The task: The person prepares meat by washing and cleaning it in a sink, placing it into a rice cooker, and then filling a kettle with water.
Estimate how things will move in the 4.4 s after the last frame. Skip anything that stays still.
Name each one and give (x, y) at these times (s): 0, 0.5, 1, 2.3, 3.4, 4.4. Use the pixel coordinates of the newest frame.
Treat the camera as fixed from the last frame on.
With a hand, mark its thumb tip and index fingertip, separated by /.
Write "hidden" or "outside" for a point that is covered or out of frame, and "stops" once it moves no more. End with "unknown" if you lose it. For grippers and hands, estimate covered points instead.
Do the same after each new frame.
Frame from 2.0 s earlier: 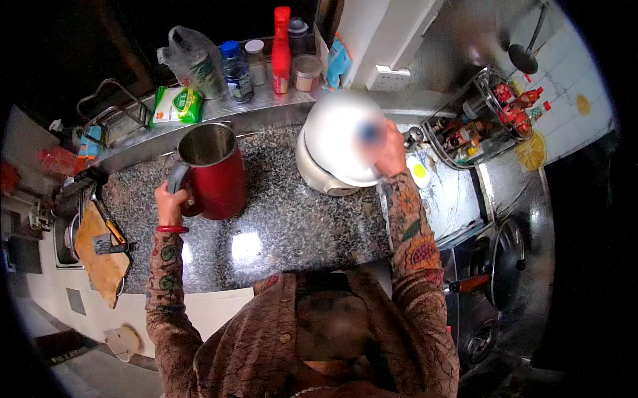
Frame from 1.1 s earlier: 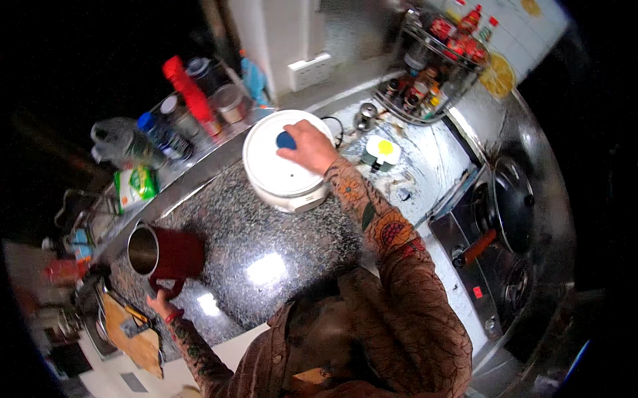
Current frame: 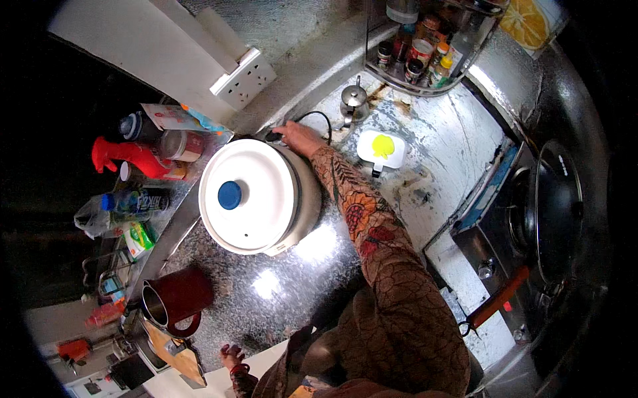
black power plug with cord: (273, 136) (276, 139) (275, 89) (267, 82) hidden hidden
left hand: (233, 347)/(227, 346) (261, 345)/(259, 343) (268, 346)/(268, 347) (267, 346)/(267, 350) (253, 298)/(250, 291) (255, 251)/(231, 220)
right hand: (285, 141)/(278, 133) (282, 147)/(280, 137) (279, 96)/(278, 91) (271, 87)/(277, 87) (313, 228)/(320, 201) (298, 232)/(314, 201)

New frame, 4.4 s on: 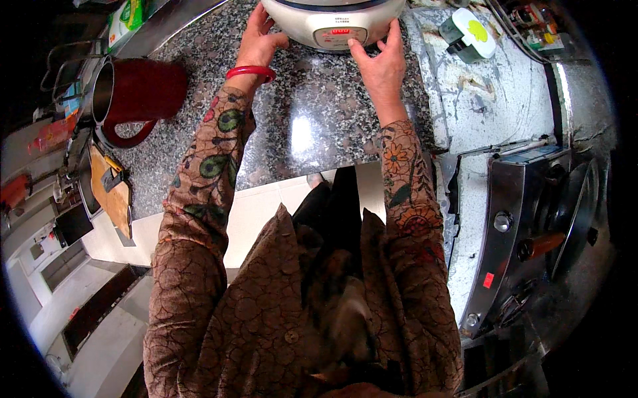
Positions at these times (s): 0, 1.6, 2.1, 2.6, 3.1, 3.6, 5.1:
left hand: (283, 40)/outside (265, 98)/(261, 68) (249, 212)/(252, 198) (246, 233)/(247, 224) (254, 262)/(253, 255) (229, 294)/(230, 290) (141, 230)/(145, 223)
right hand: (352, 43)/(393, 21) (376, 89)/(389, 76) (338, 159)/(335, 154) (279, 160)/(281, 157) (229, 189)/(233, 187) (186, 231)/(190, 228) (119, 160)/(119, 154)

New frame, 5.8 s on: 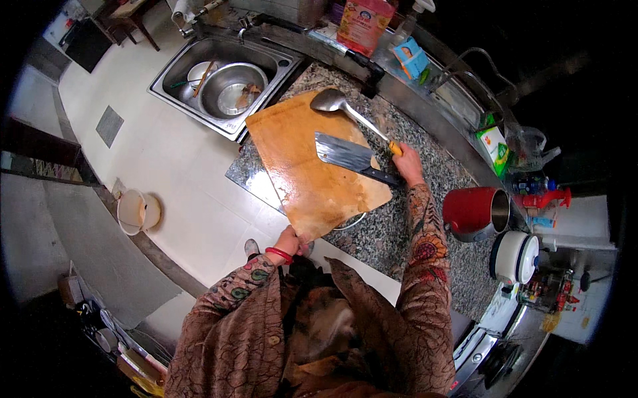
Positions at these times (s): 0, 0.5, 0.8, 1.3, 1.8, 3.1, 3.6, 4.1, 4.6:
wooden cutting board: (317, 164) (310, 166) (243, 66) stops
metal spatula with yellow handle: (359, 119) (368, 122) (376, 123) (374, 130) stops
chrome faucet handle: (244, 22) (244, 22) (244, 22) (244, 22) (248, 24) (261, 29) (260, 27) (263, 28) (265, 28)
left hand: (309, 233)/(307, 233) (311, 240)/(307, 240) (244, 244)/(243, 246) (167, 229)/(168, 229) (151, 204)/(153, 205) (149, 140)/(152, 140) stops
right hand: (397, 155)/(399, 148) (407, 158)/(406, 146) (411, 154)/(415, 147) (279, 82)/(286, 89) (242, 32)/(257, 36) (262, 38)/(271, 42) stops

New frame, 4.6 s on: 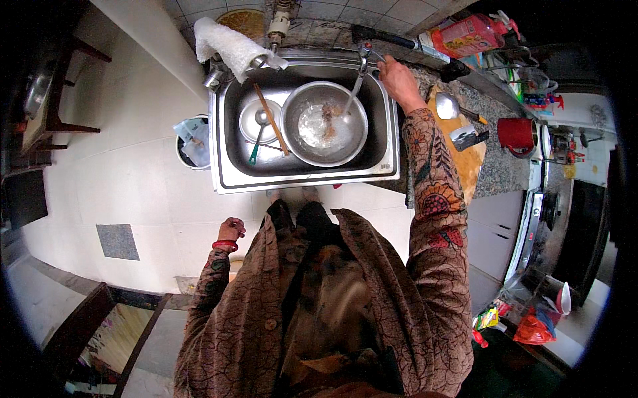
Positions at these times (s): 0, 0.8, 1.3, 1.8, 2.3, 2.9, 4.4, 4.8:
piece of raw meat: (329, 117) (329, 117) (329, 117) (329, 117) (329, 117) (335, 136) (319, 126) (328, 122)
left hand: (241, 222)/(241, 221) (242, 225)/(242, 223) (250, 224)/(251, 221) (256, 225)/(256, 224) (260, 226)/(260, 225) (265, 236)/(265, 234) (314, 127)/(310, 121) (323, 137)/(322, 135)
right hand: (380, 64)/(385, 66) (381, 65)/(386, 66) (380, 65)/(384, 65) (378, 63)/(378, 66) (342, 103)/(339, 94) (334, 133)/(333, 127) (324, 133)/(324, 123) (333, 118)/(331, 118)

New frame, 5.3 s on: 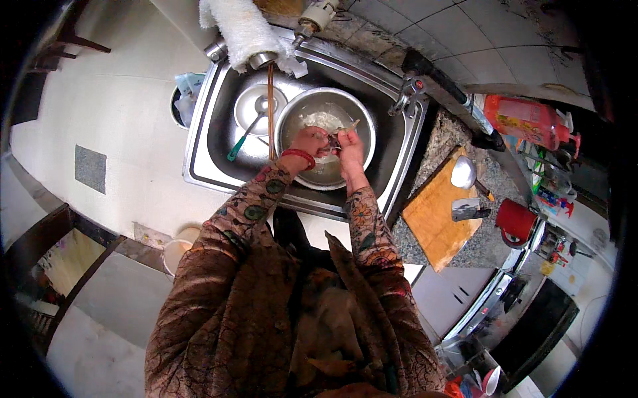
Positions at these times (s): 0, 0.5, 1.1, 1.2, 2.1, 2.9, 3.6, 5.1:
piece of raw meat: (335, 140) (329, 141) (339, 147) (340, 149) (330, 157) (333, 160) (331, 159) (336, 135)
left hand: (330, 138)/(327, 136) (327, 128)/(328, 139) (326, 130)/(331, 136) (330, 136)/(332, 142) (338, 139)/(341, 139) (343, 141)/(344, 144) (334, 144)/(334, 149) (334, 138)/(330, 132)
right hand: (341, 131)/(336, 133) (336, 132)/(331, 135) (349, 137)/(344, 135) (349, 137)/(344, 135) (334, 153)/(330, 145) (346, 145)/(346, 148) (342, 144)/(338, 147) (336, 137)/(336, 135)

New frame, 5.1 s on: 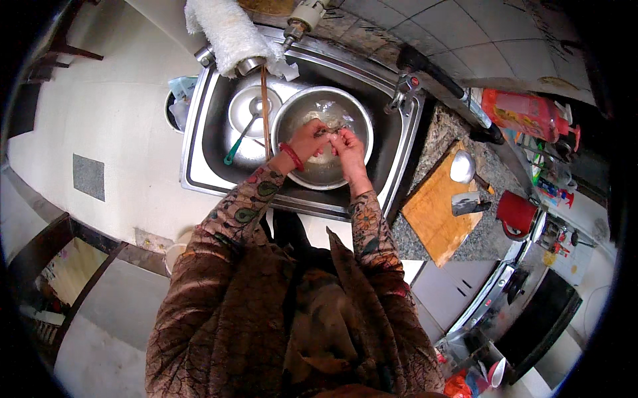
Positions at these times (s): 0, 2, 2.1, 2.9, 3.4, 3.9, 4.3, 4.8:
piece of raw meat: (332, 134) (327, 146) (327, 146) (325, 152) (324, 150) (322, 149) (322, 152) (324, 146)
left hand: (331, 136)/(327, 131) (322, 146)/(326, 147) (323, 144)/(326, 145) (324, 154)/(326, 158) (320, 158)/(323, 159) (318, 158)/(323, 158) (315, 159)/(322, 156) (313, 148)/(314, 147)
right hand: (333, 136)/(333, 133) (335, 147)/(333, 149) (334, 147)/(332, 148) (334, 148)/(333, 149) (337, 147)/(336, 148) (334, 147)/(335, 148) (337, 148)/(338, 148) (329, 150)/(330, 149)

